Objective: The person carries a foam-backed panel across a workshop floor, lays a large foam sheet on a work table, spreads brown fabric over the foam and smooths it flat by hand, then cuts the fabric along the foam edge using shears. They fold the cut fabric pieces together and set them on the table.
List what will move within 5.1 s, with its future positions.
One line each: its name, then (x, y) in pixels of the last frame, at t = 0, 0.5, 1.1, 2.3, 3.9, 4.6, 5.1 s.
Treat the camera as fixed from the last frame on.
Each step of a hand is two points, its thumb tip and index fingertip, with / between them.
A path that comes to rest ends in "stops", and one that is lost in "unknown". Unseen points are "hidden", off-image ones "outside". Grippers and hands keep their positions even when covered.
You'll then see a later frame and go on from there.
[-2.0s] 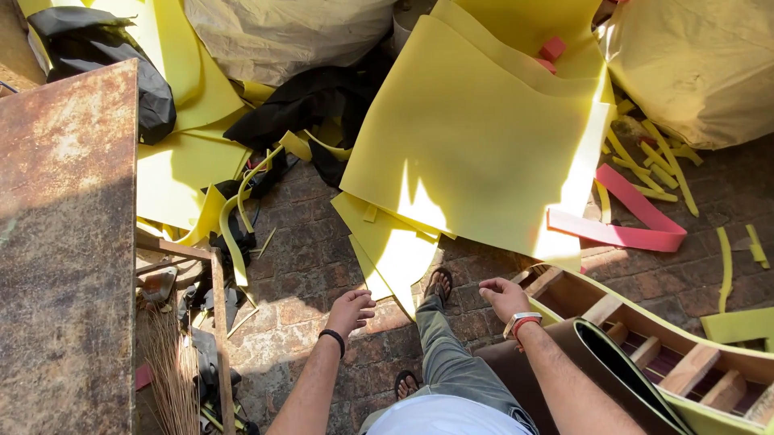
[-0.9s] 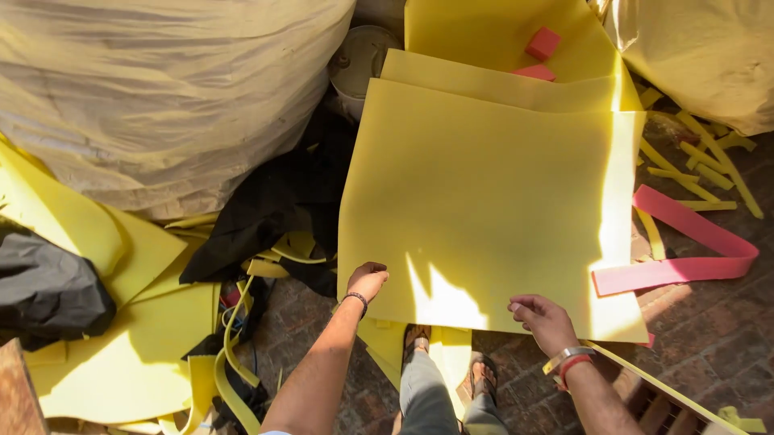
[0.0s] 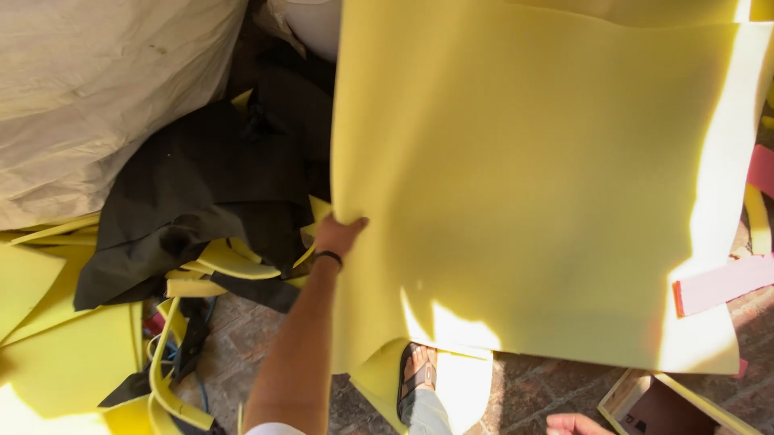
large pale yellow foam sheet: (532, 187) (648, 142) (562, 246) (583, 197) (513, 265) (491, 244) (479, 221)
left hand: (373, 221)/(348, 213) outside outside outside outside outside outside
right hand: (544, 417)/(545, 406) outside/(749, 402) unknown

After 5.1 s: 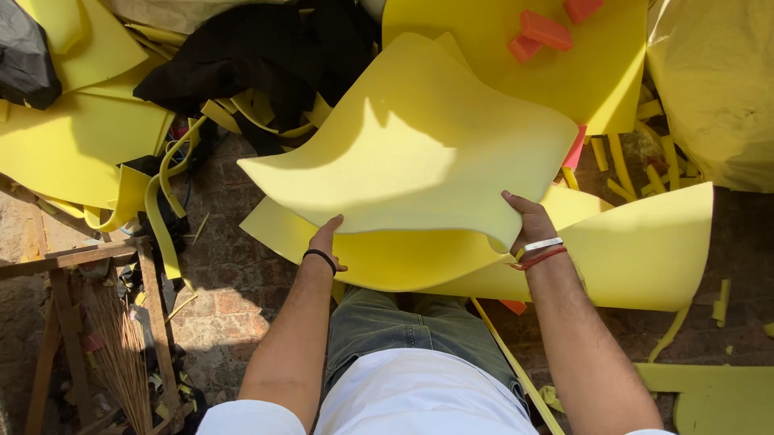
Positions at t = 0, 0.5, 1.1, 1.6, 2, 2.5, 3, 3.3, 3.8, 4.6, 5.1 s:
large pale yellow foam sheet: (411, 151) (426, 97) (308, 64) outside hidden outside outside outside outside outside outside
left hand: (341, 217)/(325, 231) (227, 139)/(245, 128) (176, 156)/(210, 148) outside unknown
right hand: (506, 195)/(497, 190) (607, 10)/outside unknown

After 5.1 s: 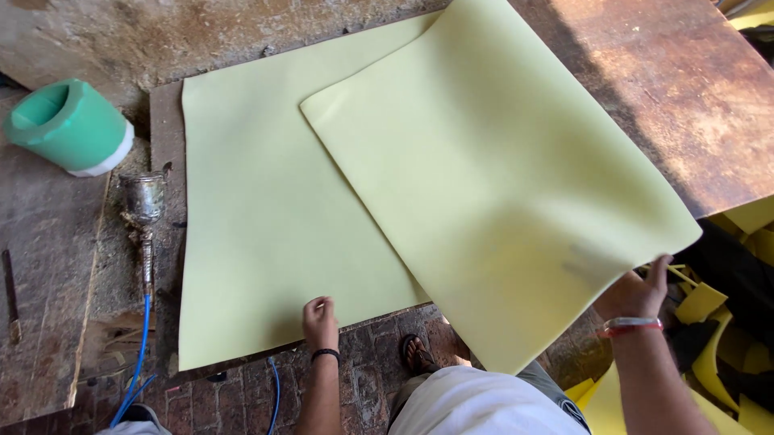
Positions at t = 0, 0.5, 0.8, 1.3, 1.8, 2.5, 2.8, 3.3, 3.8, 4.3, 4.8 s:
large pale yellow foam sheet: (411, 193) (457, 176) (498, 161) (572, 99) (598, 75) (579, 115) (529, 118) (391, 162) stops
left hand: (333, 299)/(329, 301) (511, 206)/(507, 201) (630, 150)/(616, 147) outside/(767, 80) outside (691, 159)/(658, 155) (572, 217)/(543, 208) (516, 249)/(488, 229) (469, 243)/(441, 227) (413, 307)/(388, 293) (324, 355)/(314, 351)
right hand: (637, 250)/(597, 234) outside/(745, 163) outside outside outside outside/(773, 171) outside (599, 193)/(601, 163) (521, 130)/(525, 106) (393, 227)/(376, 202) (354, 266)/(339, 240)

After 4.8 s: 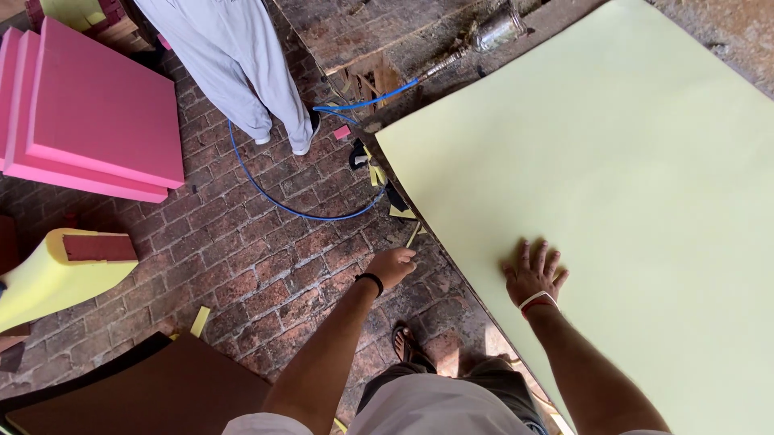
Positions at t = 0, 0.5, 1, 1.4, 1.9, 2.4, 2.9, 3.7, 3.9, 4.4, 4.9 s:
large pale yellow foam sheet: (629, 236) (629, 236) (629, 236) (571, 193) (565, 201) (544, 209) (544, 209) hidden hidden hidden hidden
metal shears: hidden hidden hidden (418, 147) (429, 134) (420, 130) (412, 111) hidden hidden hidden hidden
left hand: (413, 266)/(412, 254) (380, 225)/(380, 218) (380, 193)/(380, 185) (418, 167)/(418, 148) (406, 170)/(421, 157) (391, 167)/(406, 145) (343, 165)/(345, 150) (120, 277)/(116, 273) (78, 290)/(78, 286) outside outside
right hand: (504, 264)/(525, 238) (428, 211)/(448, 180) (413, 199)/(426, 172) (448, 198)/(449, 194) (424, 212)/(429, 209) (412, 212)/(411, 213) (396, 184)/(401, 183) (151, 234)/(150, 232) (125, 235)/(126, 233) (55, 194)/(59, 196) outside

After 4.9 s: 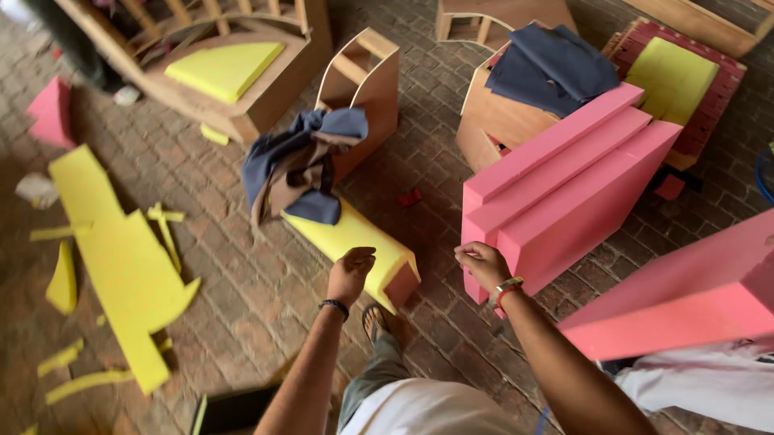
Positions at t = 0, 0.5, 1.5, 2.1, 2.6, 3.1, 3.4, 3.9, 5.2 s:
blue fabric piece with brown backing: (559, 60) (559, 60) (566, 66) (402, 83) (394, 139) (390, 149) (376, 157) (277, 192) outside
blue fabric piece with brown backing: (520, 87) (520, 87) (520, 87) (520, 87) (520, 87) (556, 92) (555, 58) (366, 112) outside
left hand: (372, 261)/(374, 251) (409, 159)/(412, 156) (424, 154)/(424, 163) (404, 139)/(389, 124) (379, 152)/(376, 150) (381, 170)/(375, 169) (369, 175)/(361, 172) (286, 229)/(274, 222) outside
right hand: (459, 256)/(457, 253) (510, 175)/(507, 178) (579, 98)/(575, 102) (412, 113)/(406, 115) (478, 149)/(476, 149) (536, 124)/(530, 131) (534, 88)/(531, 85) (378, 165)/(369, 159) outside

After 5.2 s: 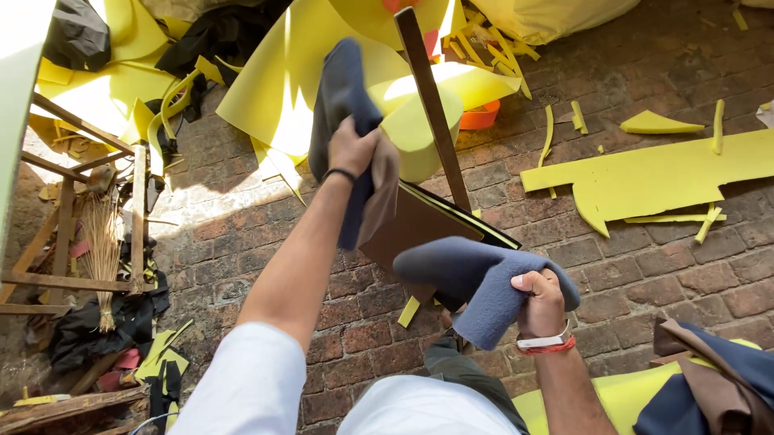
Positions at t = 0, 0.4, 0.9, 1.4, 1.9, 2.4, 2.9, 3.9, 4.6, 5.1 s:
blue fabric piece with brown backing: (347, 127) (402, 136) (400, 162) stops
blue fabric piece with brown backing: (486, 280) (489, 202) (468, 257) outside outside outside outside outside outside outside
left hand: (380, 126)/(360, 114) (418, 169)/(415, 153) (438, 297)/(482, 247) (526, 365)/(542, 364) outside outside outside outside outside (517, 366)/(515, 382)
right hand: (522, 278)/(510, 266) (530, 239)/(520, 224) (557, 301)/(547, 275) outside outside outside outside outside outside outside

